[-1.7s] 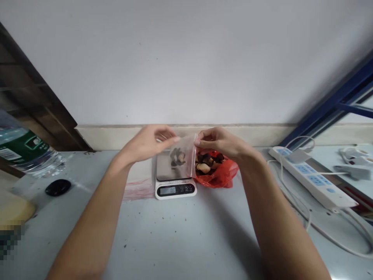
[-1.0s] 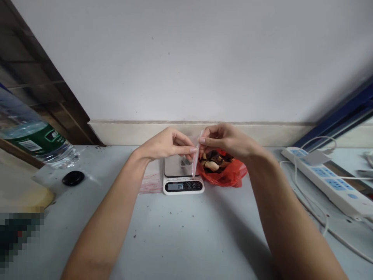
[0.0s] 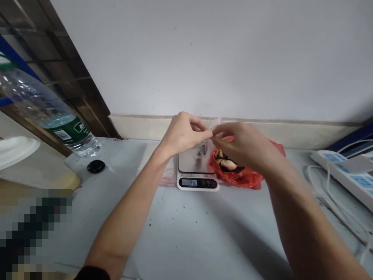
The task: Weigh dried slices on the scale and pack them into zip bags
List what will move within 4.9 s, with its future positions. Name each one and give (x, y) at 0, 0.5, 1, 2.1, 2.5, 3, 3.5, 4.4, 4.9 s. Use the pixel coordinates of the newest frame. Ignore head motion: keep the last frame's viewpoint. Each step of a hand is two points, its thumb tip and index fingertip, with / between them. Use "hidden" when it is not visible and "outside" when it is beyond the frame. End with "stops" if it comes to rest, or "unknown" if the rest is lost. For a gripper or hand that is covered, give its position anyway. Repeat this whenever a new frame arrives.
clear zip bag: (205, 146) (228, 129) (254, 135) (281, 106) (277, 119) (291, 116) (254, 108) (154, 165) (165, 162)
left hand: (207, 136)/(209, 139) (201, 116)/(197, 107) (224, 114)/(215, 115) (261, 96)/(243, 105) (277, 104)/(260, 109) (283, 96)/(275, 102) (221, 110)/(202, 118) (168, 158)/(171, 148) (191, 146)/(195, 138)
right hand: (215, 141)/(210, 144) (225, 145)/(227, 104) (264, 159)/(250, 152) (274, 130)/(273, 132) (256, 138)/(275, 144) (265, 138)/(263, 139) (264, 116)/(270, 113) (156, 181)/(152, 179) (258, 121)/(246, 120)

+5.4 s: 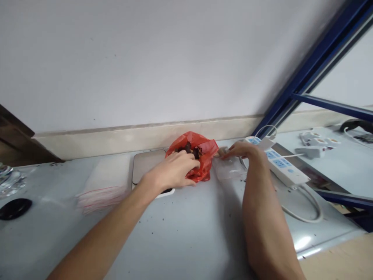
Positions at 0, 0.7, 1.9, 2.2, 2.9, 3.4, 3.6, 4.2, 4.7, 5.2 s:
clear zip bag: (230, 164) (221, 111) (135, 149) (130, 141) (126, 160) (137, 148) (145, 143) (168, 132) (182, 134) (185, 110)
left hand: (193, 179)/(192, 177) (180, 141)/(181, 133) (129, 132)/(122, 130) (117, 125)/(113, 122) (149, 154)/(149, 162) (138, 145)/(136, 151) (138, 141)/(139, 147) (149, 127)/(151, 129) (176, 119)/(172, 122) (178, 90)/(174, 97)
right hand: (217, 154)/(227, 153) (220, 121)/(223, 112) (160, 152)/(170, 152) (149, 142)/(168, 146) (126, 155)/(158, 154) (149, 153)/(167, 154) (168, 136)/(172, 132) (172, 149)/(168, 109) (214, 144)/(210, 140) (192, 137)/(192, 135)

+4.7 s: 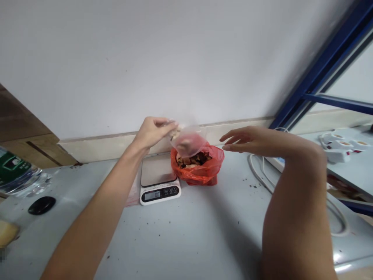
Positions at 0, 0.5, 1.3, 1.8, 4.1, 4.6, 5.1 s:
clear zip bag: (188, 138) (188, 117) (106, 185) (112, 190) (109, 194) stops
handful of dark dried slices: hidden hidden hidden hidden (188, 159) (195, 154) (196, 153)
left hand: (182, 125)/(178, 127) (182, 99)/(180, 105) (92, 151)/(102, 149) (125, 187)/(135, 165) (133, 185)/(141, 164) (147, 192)/(148, 156) (145, 191)/(152, 159)
right hand: (220, 149)/(216, 144) (197, 141)/(198, 139) (116, 193)/(116, 197) (123, 209)/(115, 212) (189, 167)/(190, 164) (200, 163)/(192, 160) (201, 157)/(195, 154)

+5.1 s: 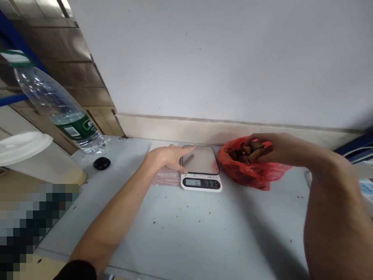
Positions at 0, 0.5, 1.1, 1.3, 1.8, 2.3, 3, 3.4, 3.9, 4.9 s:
clear zip bag: (167, 171) (167, 171) (167, 171) (167, 171) (167, 171) (167, 171) (167, 171) (167, 171) (164, 162) (174, 141)
handful of dark dried slices: (254, 149) (252, 149) (248, 135) (227, 136) (202, 159) stops
pale round dried slice: hidden hidden hidden hidden hidden hidden (240, 143) (206, 153) stops
left hand: (186, 174)/(193, 146) (186, 169)/(191, 145) (177, 161)/(182, 141) (178, 161)/(184, 142) (181, 164)/(186, 146) (168, 159)/(169, 159) (169, 155)/(172, 156) (171, 156)/(173, 156) (155, 164)/(160, 163) (174, 130)/(175, 126)
right hand: (258, 156)/(248, 151) (246, 157)/(243, 153) (254, 142)/(244, 138) (232, 143)/(224, 141) (209, 156)/(199, 144) (250, 163)/(242, 162) (242, 139)/(235, 139) (206, 150)/(203, 150) (211, 140)/(211, 141) (200, 140)/(194, 131)

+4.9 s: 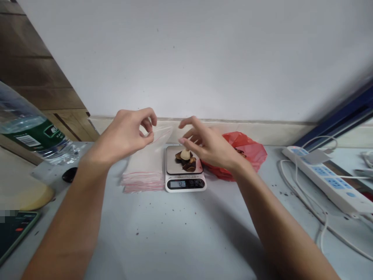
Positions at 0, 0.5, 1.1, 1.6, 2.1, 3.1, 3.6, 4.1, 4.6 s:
clear zip bag: (149, 145) (147, 146) (149, 149) (151, 153) (153, 148) (148, 131) (164, 158) (170, 144) (198, 144)
handful of dark dried slices: (186, 162) (186, 162) (186, 162) (186, 162) (186, 162) (184, 160) (184, 153) (159, 159) (191, 157)
pale round dried slice: (185, 155) (185, 155) (185, 155) (185, 155) (185, 155) (184, 155) (186, 149) (158, 162) (202, 163)
left hand: (152, 133)/(154, 129) (147, 135)/(153, 132) (148, 143)/(155, 139) (150, 149)/(156, 144) (153, 146)/(155, 143) (160, 144)/(160, 107) (172, 174)/(177, 145) (179, 152)/(182, 126) (185, 135)/(179, 132)
right hand: (180, 142)/(174, 132) (199, 167)/(201, 172) (220, 148)/(220, 151) (225, 146)/(222, 149) (228, 136)/(217, 131) (192, 164)/(179, 156) (188, 159)/(178, 156) (187, 148)/(184, 145) (192, 129)/(210, 129)

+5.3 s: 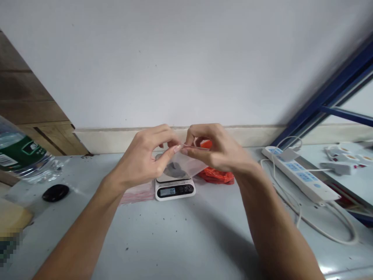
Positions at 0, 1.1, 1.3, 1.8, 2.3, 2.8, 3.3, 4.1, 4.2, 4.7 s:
clear zip bag: (182, 163) (263, 149) (272, 143) (253, 171) stops
handful of dark dried slices: (174, 170) (248, 154) hidden hidden hidden hidden hidden hidden hidden hidden
handful of brown dried slices: hidden hidden hidden hidden hidden (198, 157) (200, 161) (214, 151) (209, 147) (174, 162)
left hand: (179, 145)/(177, 155) (273, 128)/(272, 123) (228, 156)/(224, 161) (224, 177)/(219, 174) (203, 152)/(184, 169) (160, 141)/(165, 144) (168, 158)/(163, 167) (162, 154)/(159, 164) (160, 154)/(158, 162) (149, 163)/(151, 162)
right hand: (179, 150)/(189, 157) (256, 142)/(247, 148) (271, 150)/(256, 137) (235, 149)/(230, 155) (206, 169)/(206, 161) (199, 170)/(197, 164) (208, 161)/(202, 161) (210, 157)/(203, 154) (203, 154)/(199, 149) (166, 166)/(170, 160)

